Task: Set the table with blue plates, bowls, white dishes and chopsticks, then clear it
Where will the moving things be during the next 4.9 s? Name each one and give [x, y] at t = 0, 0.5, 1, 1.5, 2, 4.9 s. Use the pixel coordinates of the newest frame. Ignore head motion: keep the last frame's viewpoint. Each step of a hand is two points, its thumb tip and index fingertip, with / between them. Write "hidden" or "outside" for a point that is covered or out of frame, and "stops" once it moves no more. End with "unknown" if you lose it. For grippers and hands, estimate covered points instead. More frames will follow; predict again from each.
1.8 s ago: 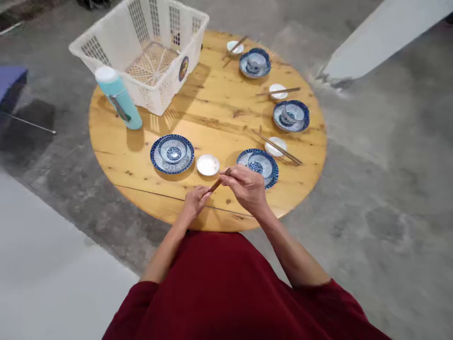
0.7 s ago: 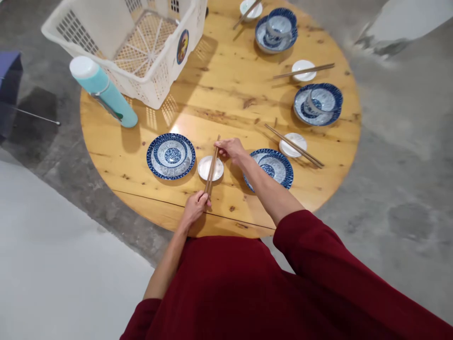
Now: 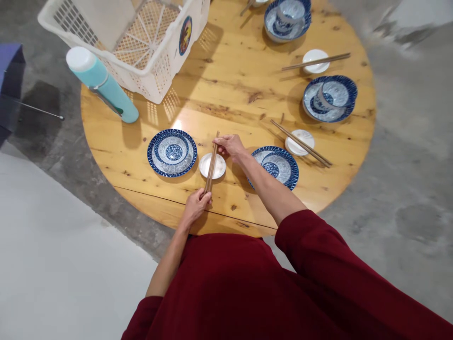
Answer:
pair of wooden chopsticks: [212, 166] [212, 166] [208, 170] [208, 170] [208, 170] [306, 129]
pair of wooden chopsticks: [303, 144] [303, 144] [303, 144] [303, 144] [303, 144] [296, 129]
left hand: [211, 193]/[208, 202] [209, 191]/[209, 199] [197, 197]/[198, 202] [173, 225]/[177, 226] [171, 229]/[173, 226] [316, 136]/[304, 145]

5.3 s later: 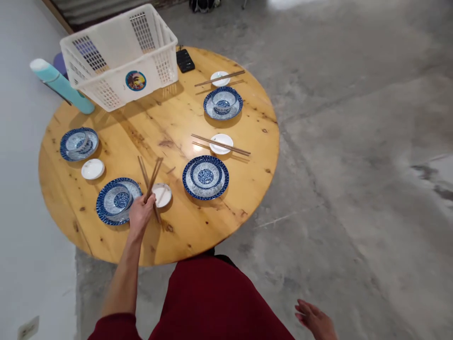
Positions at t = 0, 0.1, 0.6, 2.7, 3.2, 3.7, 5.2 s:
pair of wooden chopsticks: [149, 185] [146, 184] [184, 168] [291, 22] [275, 40] [253, 63] [254, 29]
pair of wooden chopsticks: [151, 183] [148, 181] [184, 168] hidden hidden hidden hidden
pair of wooden chopsticks: [221, 144] [221, 144] [220, 146] [275, 56] hidden hidden hidden
pair of wooden chopsticks: [220, 78] [220, 78] [220, 78] [220, 78] [220, 78] [220, 78] [243, 52]
left hand: [154, 196]/[155, 202] [152, 192]/[156, 198] [195, 171]/[197, 179] unknown
right hand: [300, 300]/[298, 301] [303, 280]/[301, 280] [243, 156]/[245, 147] [281, 20]/[284, 40] [266, 44]/[261, 53] [261, 38]/[248, 46] [255, 31]/[245, 41]

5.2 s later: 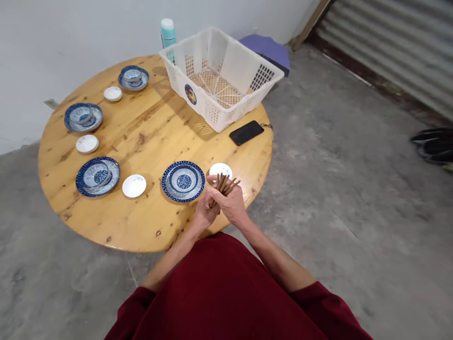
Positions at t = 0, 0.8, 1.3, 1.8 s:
pair of wooden chopsticks: [222, 188] [213, 207] [209, 212] [245, 186]
right hand: [207, 188]/[206, 180] [195, 205]/[195, 209] [192, 207]/[195, 216] [230, 182]/[228, 193]

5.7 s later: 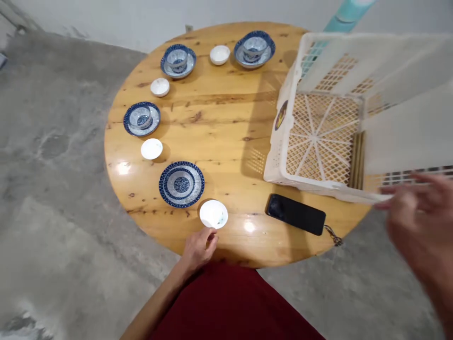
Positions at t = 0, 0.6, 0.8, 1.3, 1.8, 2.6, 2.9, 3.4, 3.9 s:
left hand: [216, 238]/[218, 235] [193, 248]/[197, 247] [196, 266]/[200, 264] [186, 310]/[191, 300] [106, 295]/[115, 284] [70, 218]/[81, 214] [64, 190]/[77, 190] [75, 141]/[84, 143] [83, 85]/[93, 90]

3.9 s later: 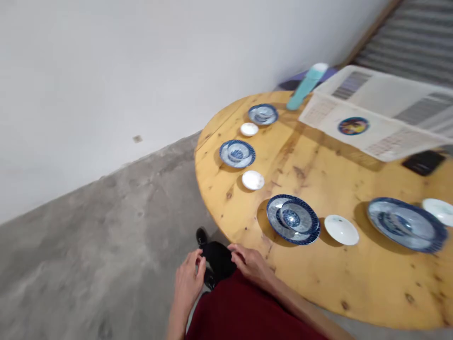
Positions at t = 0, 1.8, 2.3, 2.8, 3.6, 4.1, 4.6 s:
blue patterned bowl: [263, 113] hidden [241, 145] [236, 156] [241, 148] [219, 166] [208, 224]
blue patterned bowl: [237, 152] [237, 152] [237, 151] [237, 150] [241, 144] [219, 161] [207, 221]
right hand: [234, 255]/[227, 250] [225, 144]/[224, 148] [246, 134]/[251, 142] [244, 151]/[250, 157] [245, 146]/[240, 147] [222, 162]/[215, 164] [208, 231]/[202, 229]

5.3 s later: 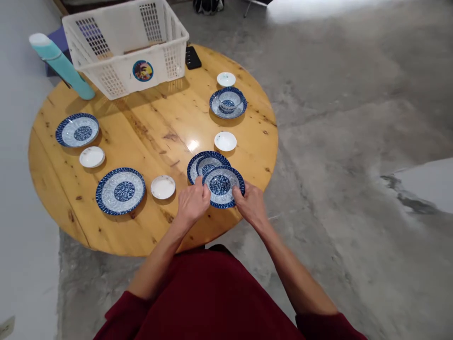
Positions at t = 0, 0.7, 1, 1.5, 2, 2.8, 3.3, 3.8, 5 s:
blue patterned bowl: [222, 186] [213, 169] [211, 167] [209, 169] [235, 179] [349, 174] [312, 118] [268, 85] [230, 94]
blue patterned bowl: [208, 167] [209, 169] [209, 169] [209, 170] [235, 180] [352, 174] [315, 118] [270, 84] hidden
right hand: [235, 186]/[234, 194] [225, 165]/[226, 160] [223, 164]/[223, 157] [216, 165]/[214, 168] [245, 176]/[240, 179] [361, 171]/[344, 177] [320, 114]/[319, 122] [276, 76]/[276, 84] [236, 87]/[228, 90]

